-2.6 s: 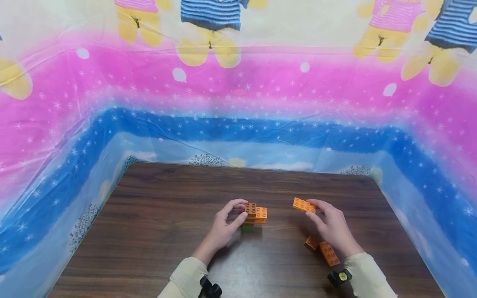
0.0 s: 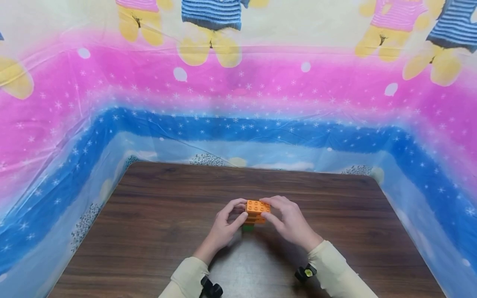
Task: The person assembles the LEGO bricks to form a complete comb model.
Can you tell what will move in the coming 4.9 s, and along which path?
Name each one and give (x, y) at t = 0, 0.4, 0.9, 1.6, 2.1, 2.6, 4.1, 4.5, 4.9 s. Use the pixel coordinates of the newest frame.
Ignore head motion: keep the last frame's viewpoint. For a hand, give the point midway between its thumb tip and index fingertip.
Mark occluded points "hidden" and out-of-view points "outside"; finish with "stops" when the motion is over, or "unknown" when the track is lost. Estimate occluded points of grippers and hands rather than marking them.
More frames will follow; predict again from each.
right hand: (255, 205) (254, 205) (254, 204) (253, 205) (253, 206) (252, 204) (255, 202) (272, 203) (284, 211)

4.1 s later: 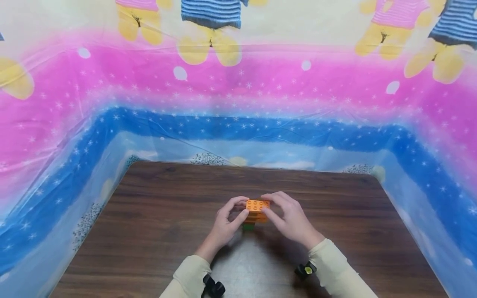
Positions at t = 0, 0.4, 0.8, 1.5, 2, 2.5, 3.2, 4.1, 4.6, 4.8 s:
small brown square brick: hidden hidden hidden hidden (313, 238) (313, 241) (314, 238) (302, 224) (294, 216) (292, 211)
right hand: (256, 202) (273, 203) (285, 210) (296, 222) (298, 230) (301, 236) (303, 233) (293, 221) (285, 213) (282, 209)

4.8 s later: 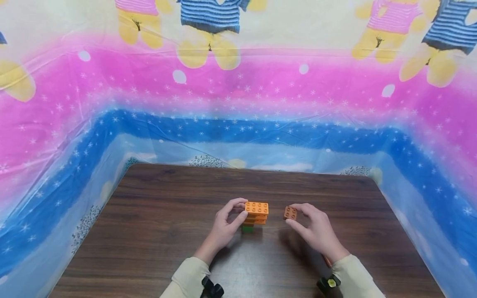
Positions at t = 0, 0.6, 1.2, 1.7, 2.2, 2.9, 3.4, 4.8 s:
small brown square brick: (291, 213) (280, 203) (266, 202) (255, 203) stops
right hand: (281, 210) (271, 201) (259, 200) (249, 202) stops

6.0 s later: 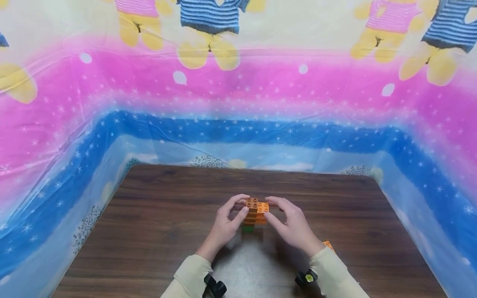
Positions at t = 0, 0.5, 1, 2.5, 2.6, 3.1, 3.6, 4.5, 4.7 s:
long orange brick: (329, 246) hidden hidden (328, 252) (328, 251) (327, 244) (319, 232) (292, 208) (285, 205)
right hand: (259, 204) (277, 210) (294, 221) (314, 245) (314, 245) (315, 237) (305, 226) (281, 205) (274, 201)

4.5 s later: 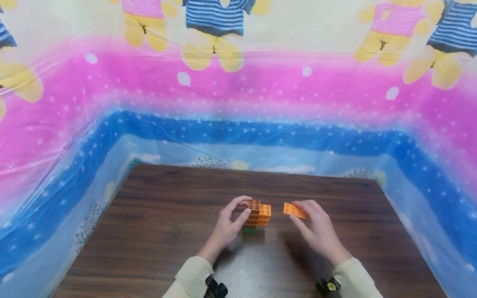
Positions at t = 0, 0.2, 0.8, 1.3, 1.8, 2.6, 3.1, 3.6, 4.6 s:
long orange brick: (295, 210) (288, 207) (270, 202) (262, 203) stops
right hand: (283, 207) (277, 203) (261, 199) (254, 200) stops

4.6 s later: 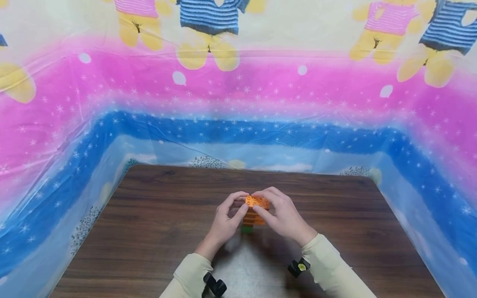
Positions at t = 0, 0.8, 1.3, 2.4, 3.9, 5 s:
long orange brick: (257, 202) (257, 202) (257, 201) (257, 203) (257, 200) (254, 189)
right hand: (247, 199) (246, 200) (246, 200) (250, 201) (257, 207) (256, 201)

